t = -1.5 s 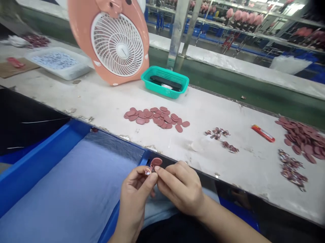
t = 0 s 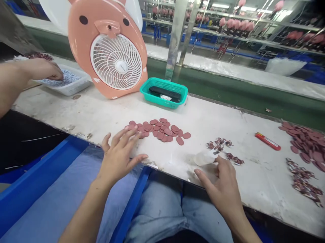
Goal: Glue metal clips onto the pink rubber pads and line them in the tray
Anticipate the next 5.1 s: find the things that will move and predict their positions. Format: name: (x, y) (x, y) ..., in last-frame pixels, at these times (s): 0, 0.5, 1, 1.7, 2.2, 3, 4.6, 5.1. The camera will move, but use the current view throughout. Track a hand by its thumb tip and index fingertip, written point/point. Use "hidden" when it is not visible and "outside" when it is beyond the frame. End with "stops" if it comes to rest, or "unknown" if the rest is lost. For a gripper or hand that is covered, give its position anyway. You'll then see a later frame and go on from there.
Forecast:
clear glue bottle: (204, 158) (206, 179) (207, 189) (267, 233) (263, 231) (261, 229) (207, 157) (207, 157)
pink rubber pad: hidden (168, 182) (189, 201) (194, 200) (194, 201) (194, 203) hidden hidden
metal clip: hidden (202, 91) (202, 91) (202, 91) (202, 91) (202, 91) (202, 91) (225, 108)
left hand: (142, 154)/(137, 137) (166, 181)/(164, 179) (192, 206)/(187, 193) (194, 206)/(191, 188) (197, 207)/(193, 189) (196, 208)/(192, 190) unknown
right hand: (199, 168)/(211, 156) (195, 188)/(195, 179) (202, 205)/(202, 180) outside/(251, 208) (271, 242)/(248, 208) (270, 235)/(244, 206) (230, 147)/(223, 124) (265, 92)/(265, 94)

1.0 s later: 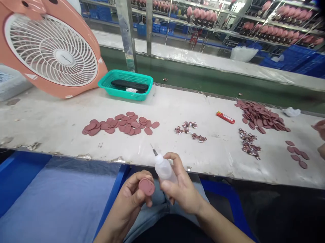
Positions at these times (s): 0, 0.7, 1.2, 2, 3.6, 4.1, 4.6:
clear glue bottle: (166, 171) (202, 193) (198, 192) (198, 191) (169, 143) stops
metal clip: (165, 80) (165, 80) (165, 80) (165, 80) (165, 80) (180, 93) (195, 107)
left hand: (144, 190)/(148, 180) (147, 190)/(151, 174) stops
right hand: (159, 186)/(163, 164) (208, 204)/(195, 177) (201, 199)/(191, 178) (201, 194)/(190, 177) (186, 129)/(181, 110) (219, 77)/(220, 79) (196, 101)/(191, 105)

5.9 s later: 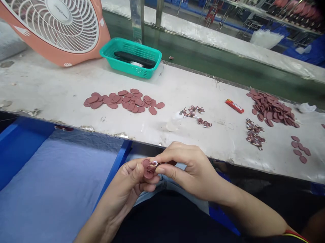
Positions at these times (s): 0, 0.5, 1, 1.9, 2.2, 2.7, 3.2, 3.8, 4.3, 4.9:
pink rubber pad: (148, 169) (148, 168) (148, 171) (144, 179) (143, 166) (146, 161) (143, 163) (133, 147) (70, 148) hidden
metal clip: (153, 165) (152, 170) (148, 179) (143, 196) (138, 172) (141, 163) (142, 160) (123, 156) (58, 151) hidden
left hand: (149, 162)/(154, 168) (148, 165)/(155, 169) (148, 175)/(155, 170) (151, 188)/(149, 167) (145, 172)/(151, 163) (145, 159)/(154, 159) (137, 156)/(148, 160) (119, 159)/(122, 152) (70, 148)/(73, 148) (71, 131)/(66, 130)
right hand: (156, 168)/(149, 167) (156, 174)/(149, 175) (161, 180)/(149, 179) (159, 190)/(148, 190) (155, 175)/(147, 174) (152, 166)/(145, 165) (153, 165)/(146, 154) (140, 159)/(135, 153) (109, 188)/(100, 183) (156, 156)/(148, 155)

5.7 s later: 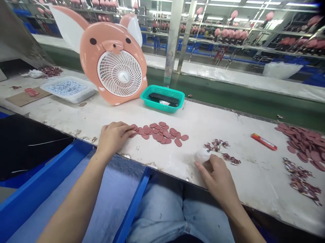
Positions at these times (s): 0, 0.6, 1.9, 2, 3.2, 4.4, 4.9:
clear glue bottle: (202, 157) (204, 172) (250, 214) (248, 213) (245, 213) (203, 155) (203, 157)
pink rubber pad: hidden (185, 187) (185, 194) (186, 194) (185, 194) hidden hidden
metal clip: (190, 96) (190, 96) (190, 96) (190, 96) (190, 96) (190, 96) (218, 105)
left hand: (135, 130)/(136, 129) (187, 183)/(184, 182) (184, 200)/(185, 182) stops
right hand: (198, 163)/(204, 162) (190, 184)/(193, 165) (255, 235)/(234, 197) (255, 232)/(233, 197) (253, 227)/(232, 197) (197, 169)/(202, 149) unknown

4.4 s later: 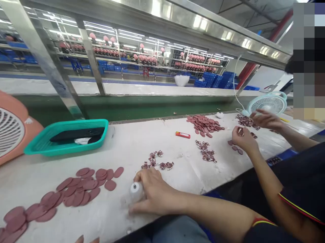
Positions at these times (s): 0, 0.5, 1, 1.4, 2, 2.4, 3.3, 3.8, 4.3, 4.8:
metal clip: (175, 113) (169, 119) (165, 124) (143, 227) outside outside outside outside outside outside

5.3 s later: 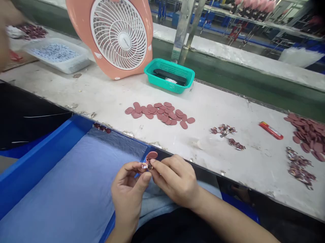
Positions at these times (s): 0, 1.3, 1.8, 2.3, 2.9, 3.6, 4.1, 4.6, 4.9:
clear glue bottle: (207, 142) (207, 142) (210, 140) (217, 149) (215, 183) (243, 194) (273, 205) (275, 208) (275, 207)
pink rubber pad: hidden (128, 111) (128, 111) (126, 115) (182, 193) (183, 178) (186, 182) stops
left hand: (150, 170)/(141, 168) (108, 130)/(103, 130) (129, 110)/(130, 109) (127, 114)/(123, 117) (193, 201)/(182, 192) (195, 179)/(191, 168) (198, 185)/(194, 171) stops
right hand: (155, 171)/(152, 163) (191, 178)/(186, 175) (203, 145)/(208, 141) (200, 151)/(202, 152) (195, 202)/(194, 185) unknown

